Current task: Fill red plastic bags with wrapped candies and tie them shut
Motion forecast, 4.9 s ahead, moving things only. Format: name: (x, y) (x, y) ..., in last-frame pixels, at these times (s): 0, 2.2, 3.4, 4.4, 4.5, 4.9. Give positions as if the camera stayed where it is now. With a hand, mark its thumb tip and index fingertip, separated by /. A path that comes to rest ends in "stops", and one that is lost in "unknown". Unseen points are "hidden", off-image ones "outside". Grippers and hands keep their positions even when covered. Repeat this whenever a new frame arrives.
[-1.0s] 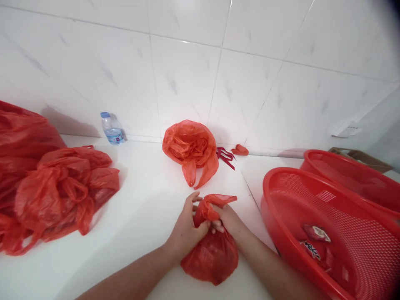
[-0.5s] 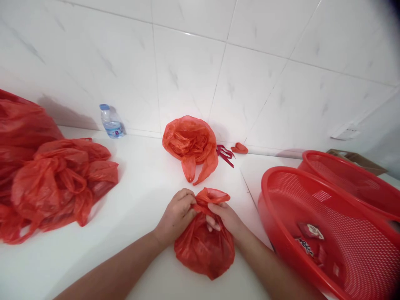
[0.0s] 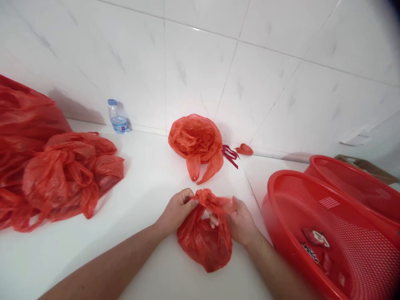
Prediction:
filled red plastic bag: (205, 236) (227, 219) (46, 158) (50, 151) stops
red plastic bag: hidden hidden hidden (197, 145) (197, 145) (207, 153)
left hand: (200, 200)/(192, 206) (222, 271)/(234, 243) (63, 172)/(55, 153) (197, 148)/(200, 139) (198, 148)/(199, 147) (211, 137)/(208, 138)
right hand: (228, 199)/(211, 207) (227, 193)/(228, 188) (219, 196)/(217, 185) (199, 175)/(206, 156) (201, 175)/(210, 155) (201, 173)/(212, 155)

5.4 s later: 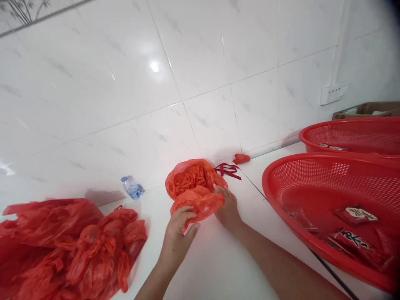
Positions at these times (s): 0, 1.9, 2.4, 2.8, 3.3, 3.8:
red plastic bag: (196, 204) (222, 227) (211, 258) (212, 251) (217, 256) (213, 255)
left hand: (195, 223)/(196, 217) (196, 241)/(197, 246) unknown
right hand: (217, 204)/(215, 185) (232, 219)/(233, 215) (236, 275)/(214, 236) (221, 228)/(227, 231) (227, 240)/(221, 212) (227, 225)/(222, 223)

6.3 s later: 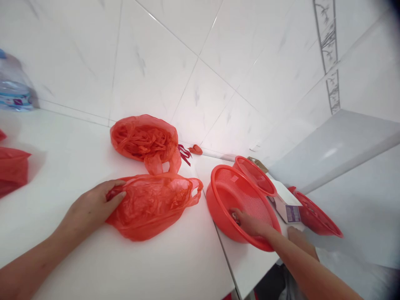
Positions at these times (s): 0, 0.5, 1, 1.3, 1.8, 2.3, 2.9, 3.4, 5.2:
red plastic bag: (150, 205) (153, 205) (153, 204) (153, 204) (148, 207) (153, 204) (153, 205) (154, 204) (164, 188)
handful of wrapped candies: (236, 217) (224, 207) (210, 196) (201, 188) (146, 201) (151, 198) (151, 198) (151, 198) (165, 185)
left hand: (123, 190)/(123, 184) (123, 191)/(124, 185) (120, 194)/(125, 184) (120, 194)/(126, 184) (119, 194)/(127, 182) (120, 193)/(123, 181) (122, 193)/(123, 182) (121, 192)/(104, 170) (150, 197)/(148, 177)
right hand: (234, 229)/(227, 212) (229, 209)/(227, 206) unknown

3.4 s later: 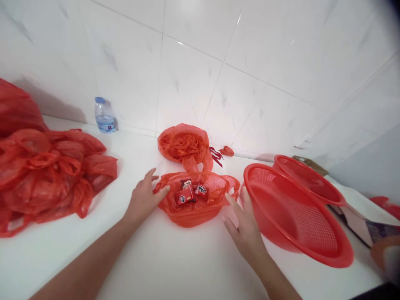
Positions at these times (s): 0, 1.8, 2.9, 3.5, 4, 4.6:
red plastic bag: (194, 198) (201, 185) (196, 193) (193, 205) (196, 201) (196, 203)
handful of wrapped candies: (191, 193) (202, 183) hidden hidden hidden hidden
left hand: (169, 186)/(157, 169) (191, 191)/(187, 174) (178, 177)/(183, 177) (188, 189)/(195, 184) (176, 183)/(178, 185) (182, 183)/(184, 185)

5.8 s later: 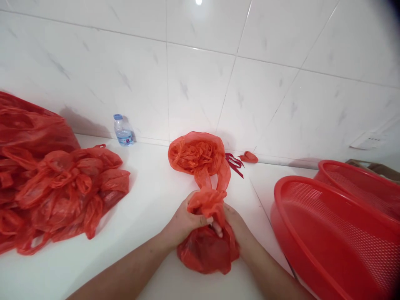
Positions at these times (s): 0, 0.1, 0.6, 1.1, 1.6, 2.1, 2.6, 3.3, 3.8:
red plastic bag: (208, 238) (209, 240) (207, 235) (207, 244) (213, 246) (208, 245) (207, 244) (209, 247) (213, 249)
left hand: (213, 215)/(211, 210) (207, 209)/(201, 212) (190, 195)/(191, 215) (205, 206)/(203, 203) (223, 244)/(210, 194) (202, 202)/(208, 205) (200, 203)/(203, 199) (209, 214)/(215, 210) (202, 233)/(215, 233)
right hand: (217, 203)/(215, 218) (214, 207)/(212, 218) (226, 200)/(227, 217) (214, 211)/(206, 202) (216, 204)/(216, 209) (219, 207)/(212, 207) (209, 220)/(211, 218) (213, 218)/(210, 210) (218, 215)/(212, 208)

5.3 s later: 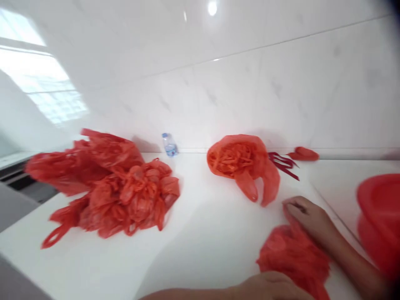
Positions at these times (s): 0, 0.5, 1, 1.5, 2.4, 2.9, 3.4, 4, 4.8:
red plastic bag: (294, 258) (289, 244) (226, 242) (184, 254) (203, 196) (200, 194) (168, 192) (142, 194) (142, 194)
right hand: (286, 205)/(283, 206) (280, 205)/(281, 212) (280, 206)/(279, 209) (280, 207)/(278, 210) (281, 207)/(278, 211) (280, 207)/(278, 211) (279, 206)/(278, 211) (282, 205)/(278, 209) (237, 210)/(232, 185)

